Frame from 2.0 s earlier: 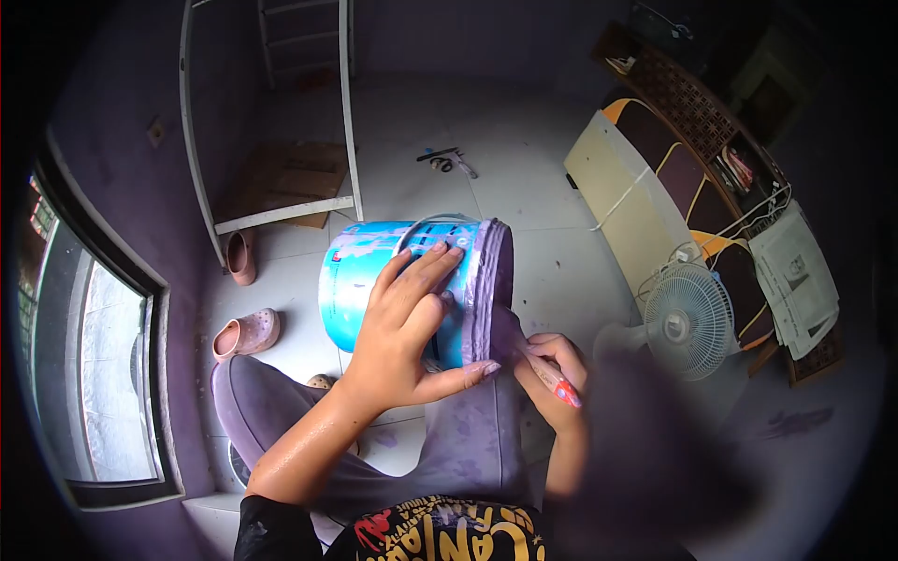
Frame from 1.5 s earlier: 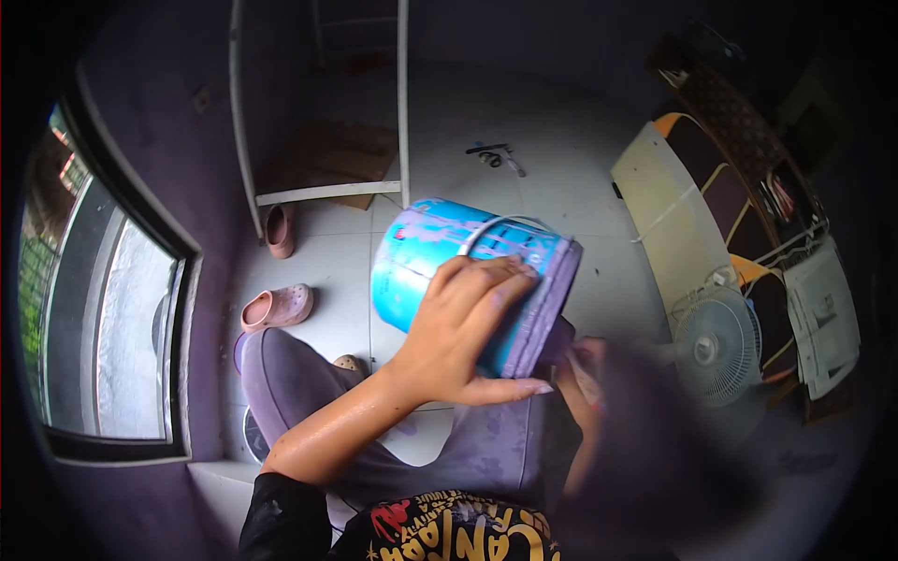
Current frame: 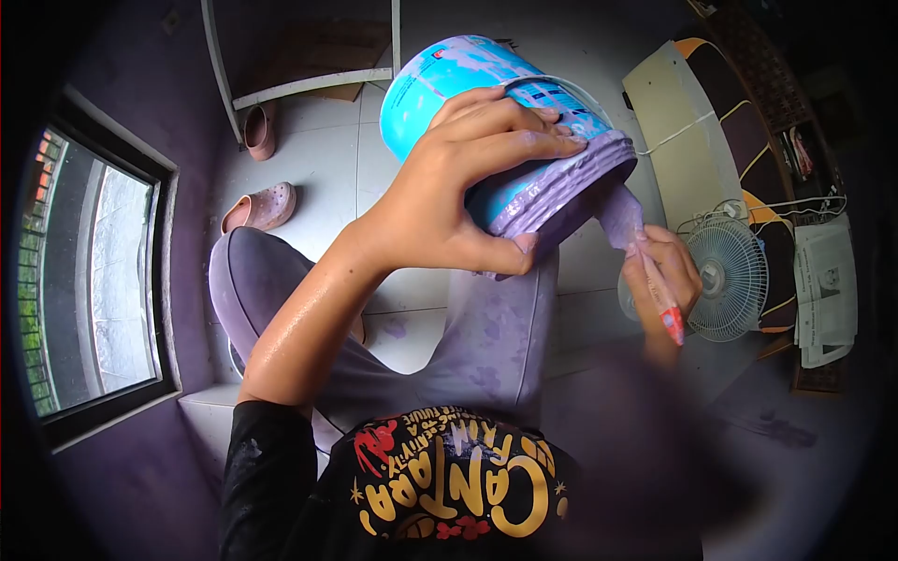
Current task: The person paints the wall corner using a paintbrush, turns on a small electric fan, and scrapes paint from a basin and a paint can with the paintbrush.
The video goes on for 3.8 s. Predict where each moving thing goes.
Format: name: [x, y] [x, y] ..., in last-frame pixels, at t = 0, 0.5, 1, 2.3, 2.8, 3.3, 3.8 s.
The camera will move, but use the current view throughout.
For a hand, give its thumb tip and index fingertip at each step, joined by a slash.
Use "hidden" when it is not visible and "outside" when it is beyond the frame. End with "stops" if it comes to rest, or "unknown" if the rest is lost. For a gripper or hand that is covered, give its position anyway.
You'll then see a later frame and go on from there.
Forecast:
paintbrush with red-tipped handle: [641, 255] [643, 260] [628, 276] [575, 288] [563, 286] [591, 247] [552, 264]
left hand: [517, 237]/[571, 153] [542, 248]/[591, 171] [572, 226]/[609, 148] [579, 188]/[596, 133] [580, 192]/[596, 136] [554, 171]/[568, 115] [549, 176]/[571, 118]
right hand: [630, 254]/[639, 247] [624, 251]/[633, 244] [611, 255]/[621, 253] [569, 244]/[579, 248] [556, 256]/[565, 258] [569, 241]/[580, 247] [543, 260]/[553, 265]

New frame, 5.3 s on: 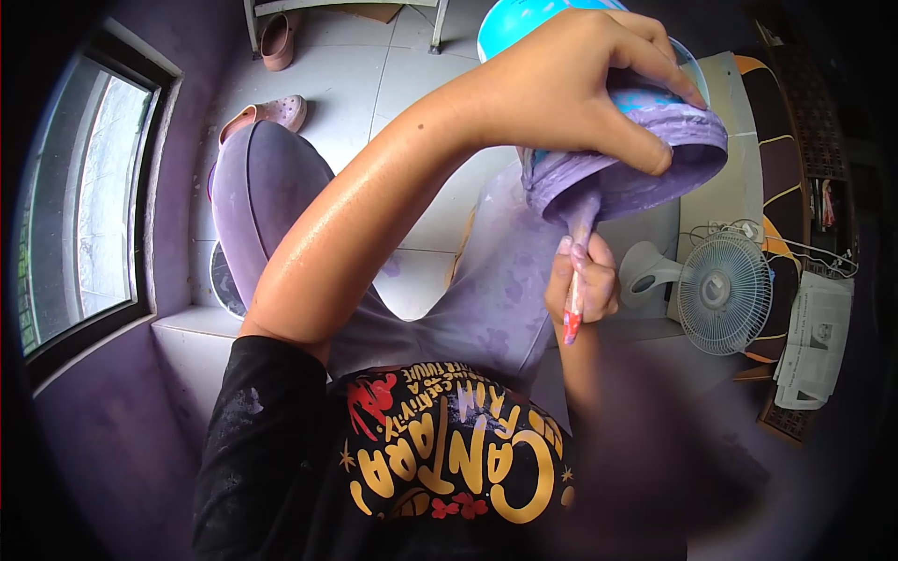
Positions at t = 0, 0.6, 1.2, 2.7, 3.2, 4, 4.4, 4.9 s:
blue paint can: [600, 101] [617, 87] [607, 81] [599, 80] [601, 88] [609, 86] stops
paintbrush with red-tipped handle: [579, 252] [635, 240] [635, 253] [620, 248] [586, 262] [566, 262] [638, 244] [644, 258]
left hand: [661, 174]/[704, 111] [651, 174]/[692, 111] [654, 164]/[697, 110] [642, 172]/[691, 109] [646, 183]/[694, 128] [647, 181]/[697, 127] [642, 166]/[684, 102] [677, 207]/[714, 142]
right hand: [570, 242]/[583, 255] [624, 241]/[640, 243] [641, 245]/[650, 255] [611, 239]/[623, 249] [577, 239]/[587, 257] [549, 247]/[568, 269] [630, 238]/[641, 249] [639, 256]/[654, 262]

